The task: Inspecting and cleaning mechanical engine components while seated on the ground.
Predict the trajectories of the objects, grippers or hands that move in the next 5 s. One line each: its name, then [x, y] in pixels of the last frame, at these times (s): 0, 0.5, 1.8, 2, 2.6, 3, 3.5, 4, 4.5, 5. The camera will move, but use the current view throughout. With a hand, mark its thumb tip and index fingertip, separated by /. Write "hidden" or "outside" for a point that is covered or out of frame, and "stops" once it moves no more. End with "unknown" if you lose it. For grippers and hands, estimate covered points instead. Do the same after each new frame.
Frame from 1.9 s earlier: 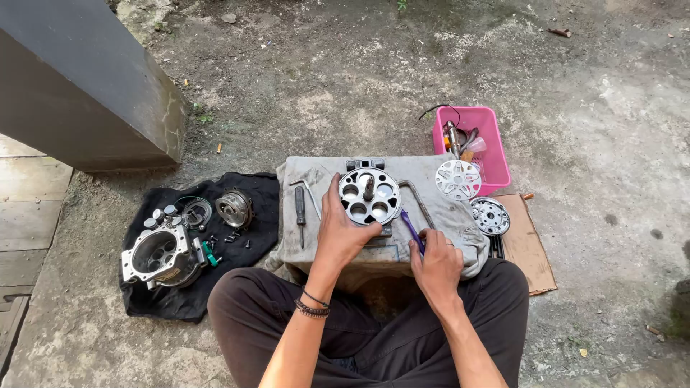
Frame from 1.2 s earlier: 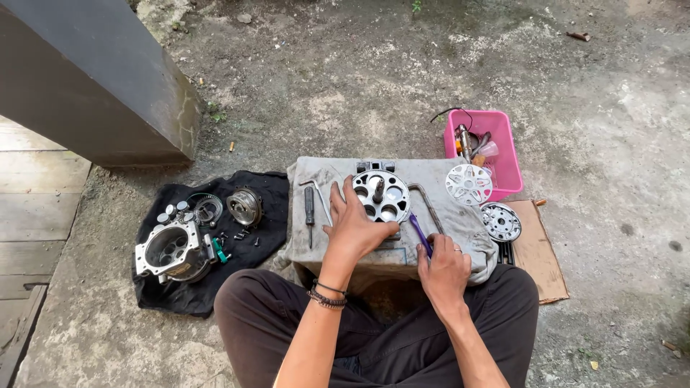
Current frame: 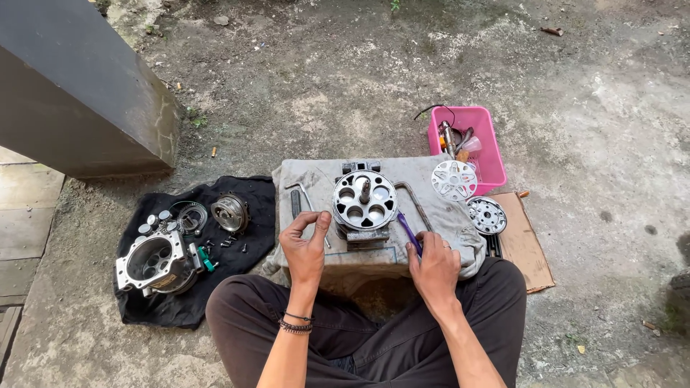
thin slotted metal valve plate: [454, 180] [454, 180] [454, 180] [454, 180] [454, 180] [454, 180] [456, 183] [466, 181] [469, 182] [455, 184]
left hand: [329, 214]/[331, 223] [356, 188]/[350, 163] [353, 194]/[356, 173] [352, 194]/[356, 172] [354, 194]/[358, 173] [353, 194]/[358, 173] [349, 192]/[355, 173] [343, 194]/[348, 179] [321, 203]/[323, 199] [299, 203]/[308, 226]
right hand: [408, 243]/[418, 239] [396, 242]/[400, 232] [385, 239]/[396, 228] [384, 239]/[383, 232] [404, 237]/[414, 227] [453, 226]/[449, 228] [462, 192]/[476, 194] [476, 195]/[475, 202] [482, 193]/[478, 199] [473, 194]/[471, 195]

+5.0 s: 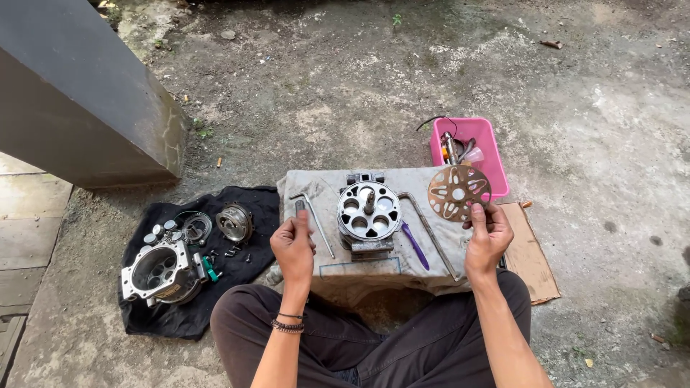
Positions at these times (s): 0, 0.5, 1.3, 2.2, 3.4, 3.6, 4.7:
thin slotted metal valve plate: [458, 194] [452, 205] [452, 214] stops
black rubber O-ring: hidden hidden hidden [450, 201] [369, 214] stops
left hand: [303, 212]/[312, 234] [325, 243]/[324, 242] [445, 277]/[445, 274] [392, 259]/[391, 230] [333, 216]/[338, 211] stops
right hand: [476, 203]/[474, 204] [462, 219]/[474, 208] [506, 238]/[508, 245] [487, 203]/[487, 200] [402, 203]/[406, 197] [402, 206]/[406, 199] [392, 210]/[397, 203]

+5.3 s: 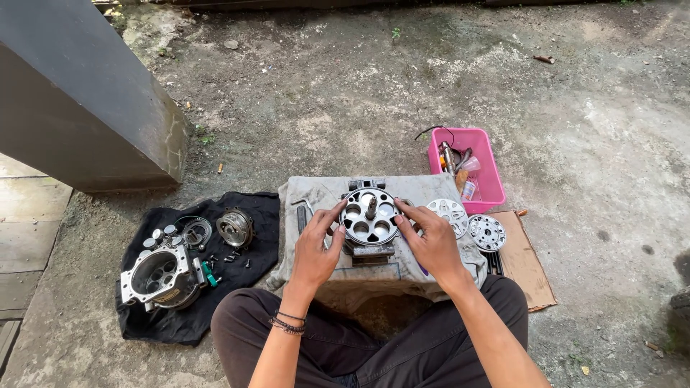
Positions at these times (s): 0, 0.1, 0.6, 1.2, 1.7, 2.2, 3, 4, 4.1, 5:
thin slotted metal valve plate: [447, 217] [447, 217] [447, 217] [447, 217] [447, 217] [447, 217] [447, 217] [464, 201] [463, 200] [443, 208]
left hand: [342, 230]/[348, 202] [344, 234]/[347, 203] [354, 239]/[346, 199] [347, 232]/[347, 199] [341, 218]/[347, 196] [344, 203]/[347, 196] [358, 184]/[354, 191] [331, 217]/[338, 220] [334, 218]/[342, 222] [368, 229]/[373, 215]
right hand: [396, 218]/[392, 203] [395, 222]/[393, 203] [392, 232]/[396, 202] [398, 221]/[398, 198] [394, 205]/[395, 203] [383, 191]/[395, 198] [386, 175]/[396, 189] [484, 206]/[489, 206] [481, 206]/[486, 204] [466, 223]/[470, 208]

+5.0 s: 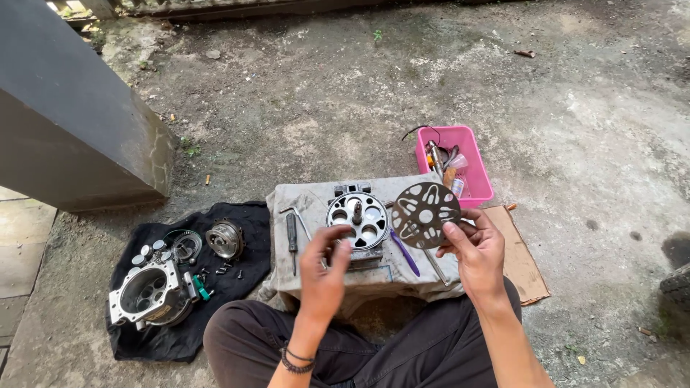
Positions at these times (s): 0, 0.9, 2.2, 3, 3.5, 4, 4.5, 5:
thin slotted metal valve plate: [426, 216] [363, 259] [401, 286] [407, 292] [405, 281] [402, 278] [399, 274] [412, 266]
left hand: [351, 243]/[355, 229] [360, 265]/[358, 256] [397, 292]/[397, 279] [408, 302]/[414, 293] [406, 286]/[410, 284] [397, 279]/[406, 264] [400, 283]/[403, 265] [403, 296]/[408, 261]
right hand: [449, 230]/[453, 214] [430, 261]/[423, 269] [462, 308]/[448, 293] [411, 307]/[405, 290] [413, 301]/[407, 315] [406, 309]/[398, 283] [406, 289]/[402, 272] [400, 301]/[397, 287]

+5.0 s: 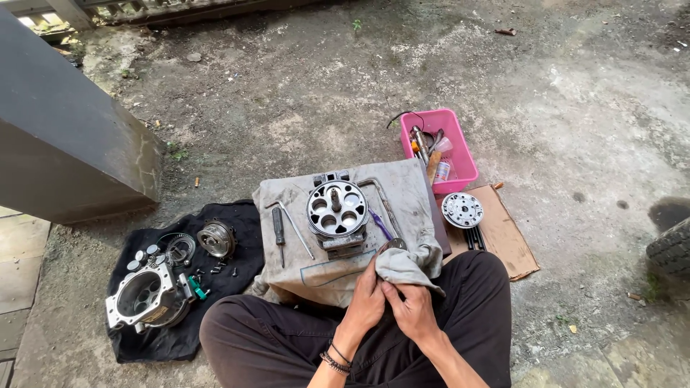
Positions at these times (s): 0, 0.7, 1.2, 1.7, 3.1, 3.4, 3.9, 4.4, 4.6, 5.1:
thin slotted metal valve plate: [390, 249] [378, 261] [387, 258] [391, 261] [393, 247] [388, 252] [398, 251] [389, 268] stops
left hand: [385, 280]/[389, 246] [373, 270]/[374, 252] [378, 262]/[381, 251] [385, 264]/[385, 262] [385, 265]/[387, 248] [383, 270]/[388, 256] [386, 275]/[392, 253] [375, 275]/[379, 262] [371, 270]/[377, 257] [352, 277]/[352, 253]
right hand: [383, 285]/[381, 272] [393, 273]/[399, 265] [403, 269]/[409, 254] [415, 257]/[414, 273] [387, 286]/[385, 269] [392, 276]/[389, 268] [395, 289]/[395, 278] [422, 299]/[440, 284] [416, 286]/[419, 270] [411, 272]/[412, 262]

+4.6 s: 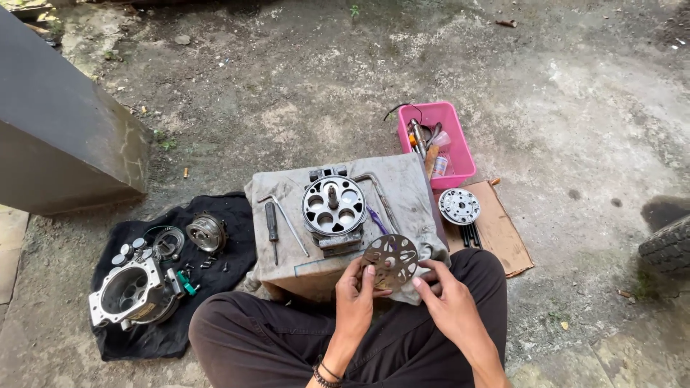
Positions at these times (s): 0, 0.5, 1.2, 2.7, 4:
thin slotted metal valve plate: [390, 262] [391, 264] [353, 218] [335, 202] [335, 211]
left hand: [372, 268]/[378, 255] [354, 276]/[354, 252] [323, 244]/[313, 212] [302, 207]/[305, 196] [305, 216]/[306, 205]
right hand: [417, 284]/[420, 267] [413, 271]/[414, 260] [390, 218]/[384, 215] [366, 201]/[365, 197] [365, 210]/[363, 203]

